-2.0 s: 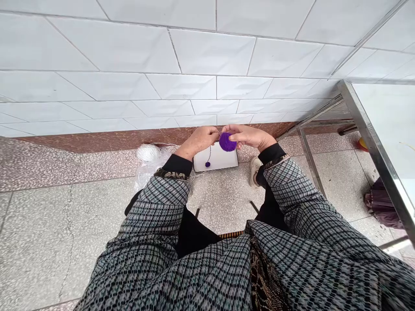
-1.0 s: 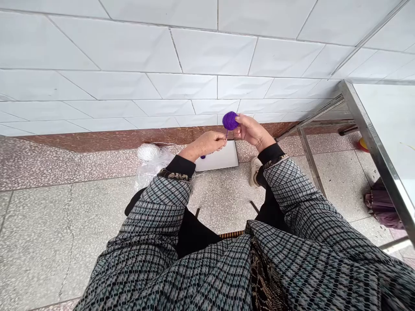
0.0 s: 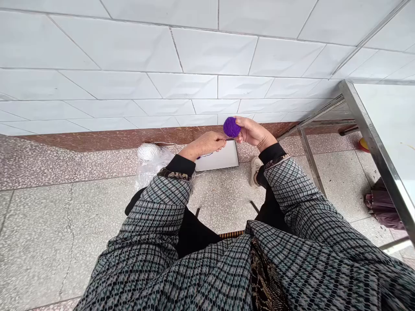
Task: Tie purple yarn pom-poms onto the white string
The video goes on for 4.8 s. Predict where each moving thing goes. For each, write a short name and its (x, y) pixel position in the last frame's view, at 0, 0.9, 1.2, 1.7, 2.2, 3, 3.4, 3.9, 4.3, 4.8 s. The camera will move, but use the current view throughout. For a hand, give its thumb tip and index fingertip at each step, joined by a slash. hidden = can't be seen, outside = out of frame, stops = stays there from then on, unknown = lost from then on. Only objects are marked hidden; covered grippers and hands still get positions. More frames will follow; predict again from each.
large purple yarn ball: (231, 127) (232, 124) (230, 142) (231, 124) (232, 158) (232, 162) (235, 133) (233, 160) (227, 151) (230, 138)
small purple yarn ball: (202, 160) (204, 167) (206, 164) (201, 173) stops
left hand: (223, 144)/(222, 148) (226, 146)/(225, 150) (220, 137)/(219, 143) (225, 153)/(225, 159) (219, 156)/(219, 161) (219, 154)/(218, 160) (225, 159)/(225, 165) (218, 151)/(218, 157) (218, 147)/(220, 151) (225, 155)/(225, 160)
right hand: (227, 119)/(230, 124) (227, 115)/(229, 121) (226, 144)/(225, 138) (226, 116)/(230, 123) (232, 160)/(230, 153) (232, 165)/(228, 156) (231, 126)/(234, 130) (231, 162)/(227, 154) (225, 154)/(222, 149) (227, 135)/(231, 136)

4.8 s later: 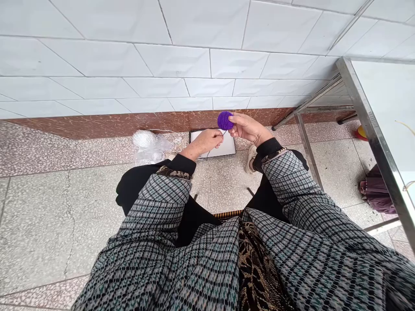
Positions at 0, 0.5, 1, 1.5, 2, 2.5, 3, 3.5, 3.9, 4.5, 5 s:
large purple yarn ball: (225, 121) (227, 131) (227, 130) (228, 127) (228, 137) (228, 120) (228, 139) (227, 120) (227, 137) (224, 138) (226, 121)
left hand: (220, 139)/(220, 144) (218, 136)/(218, 141) (217, 136)/(217, 141) (221, 137)/(221, 142) (218, 136)/(216, 141) (225, 142)/(225, 147) (216, 134)/(216, 140) (226, 143)/(225, 148) (216, 133)/(216, 139) (214, 131)/(214, 135) (224, 140)/(223, 145)
right hand: (221, 117)/(226, 119) (221, 130)/(227, 129) (220, 125)/(223, 126) (224, 126)/(228, 124) (224, 138)/(223, 133) (225, 115)/(230, 118) (225, 141)/(225, 135) (222, 113)/(229, 117) (222, 135)/(224, 132) (221, 139)/(223, 134) (223, 118)/(228, 119)

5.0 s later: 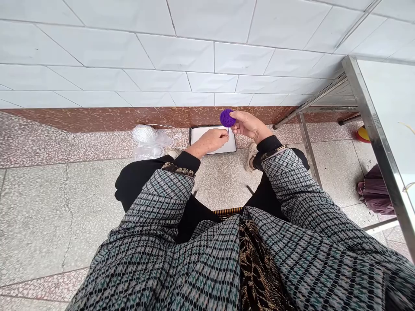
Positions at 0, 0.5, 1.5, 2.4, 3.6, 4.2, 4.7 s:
large purple yarn ball: (228, 118) (229, 138) (229, 140) (228, 135) (228, 136) (228, 121) (228, 135)
small purple yarn ball: (203, 152) (200, 152) (197, 153) (210, 151) (222, 149) stops
left hand: (225, 137)/(224, 142) (218, 131)/(218, 136) (217, 130)/(218, 136) (221, 137)/(221, 140) (217, 132)/(217, 138) (227, 137)/(224, 142) (217, 130)/(218, 135)
right hand: (225, 115)/(230, 116) (225, 139)/(227, 133) (224, 141)/(225, 136) (224, 134)/(224, 129) (221, 136)/(224, 134) (226, 113)/(228, 119) (218, 129)/(227, 132)

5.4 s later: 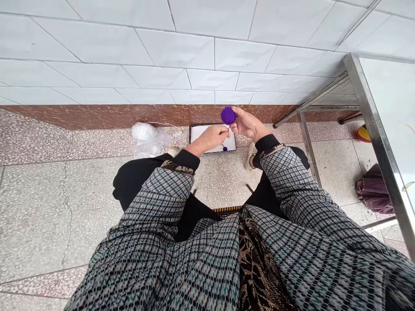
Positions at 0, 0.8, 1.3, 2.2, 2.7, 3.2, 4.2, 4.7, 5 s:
large purple yarn ball: (228, 116) (235, 120) (230, 116) (229, 115) (228, 132) (225, 134) (228, 138) (228, 114) (229, 130)
small purple yarn ball: (225, 149) (228, 149) (233, 144) (228, 142) (228, 144) (229, 146) stops
left hand: (225, 136)/(229, 139) (228, 130)/(222, 135) (225, 128)/(224, 133) (222, 132)/(222, 136) (216, 128)/(215, 134) (216, 127)/(217, 130) (218, 129)/(219, 135) (223, 135)/(224, 140) (217, 129)/(216, 135)
right hand: (226, 104)/(229, 113) (227, 110)/(230, 118) (224, 111)/(227, 112) (221, 110)/(228, 113) (222, 130)/(223, 129) (222, 138)/(220, 133) (227, 142)/(227, 138) (224, 107)/(230, 112) (222, 129)/(225, 128)

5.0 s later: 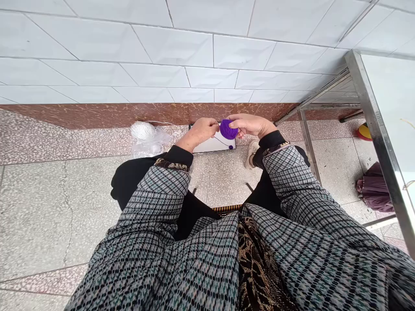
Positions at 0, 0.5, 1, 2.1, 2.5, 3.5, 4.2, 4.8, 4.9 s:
large purple yarn ball: (228, 129) (230, 113) (227, 133) (224, 124) (223, 106) (225, 115) (226, 127) (224, 107) (226, 102)
small purple yarn ball: (231, 147) (225, 147) (225, 147) (217, 145) (213, 142) (205, 140) (213, 143) (207, 147) (210, 147)
left hand: (217, 128)/(216, 133) (224, 134)/(224, 138) (214, 127)/(213, 133) (211, 120)/(212, 125) (219, 124)/(220, 128) (216, 122)/(218, 127) (215, 123)/(214, 128) (222, 131)/(223, 135) (221, 135)/(223, 138)
right hand: (222, 128)/(225, 127) (225, 107)/(230, 111) (222, 134)/(223, 130) (220, 124)/(221, 120) (220, 101)/(222, 104) (217, 110)/(222, 114) (216, 126)/(222, 124) (218, 95)/(222, 105) (219, 90)/(223, 102)

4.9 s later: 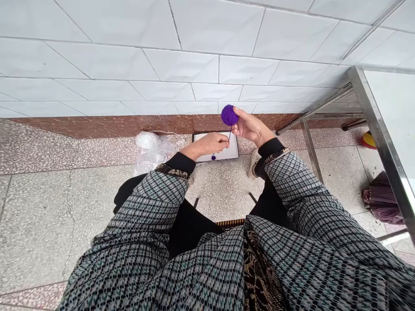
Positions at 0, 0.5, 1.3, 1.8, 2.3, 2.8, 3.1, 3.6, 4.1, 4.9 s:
large purple yarn ball: (230, 115) (227, 141) (229, 130) (228, 120) (228, 137) (229, 123) (228, 126) (228, 133) (228, 122) (229, 120)
small purple yarn ball: (213, 158) (222, 157) (220, 158) (206, 155) (210, 154) (213, 153) (217, 155) (215, 158) (216, 158) (229, 155)
left hand: (225, 146)/(226, 150) (212, 131)/(214, 137) (216, 132)/(217, 137) (225, 138)/(226, 143) (216, 131)/(216, 137) (225, 139)/(226, 144) (226, 141)/(224, 145) (220, 133)/(221, 138) (225, 146)/(225, 149) (225, 145)/(226, 149)
right hand: (223, 104)/(227, 115) (225, 144)/(224, 138) (222, 124)/(225, 127) (225, 114)/(228, 119) (221, 136)/(224, 134) (226, 116)/(228, 121) (221, 121)/(227, 125) (220, 132)/(223, 131) (222, 113)/(228, 121) (225, 106)/(228, 119)

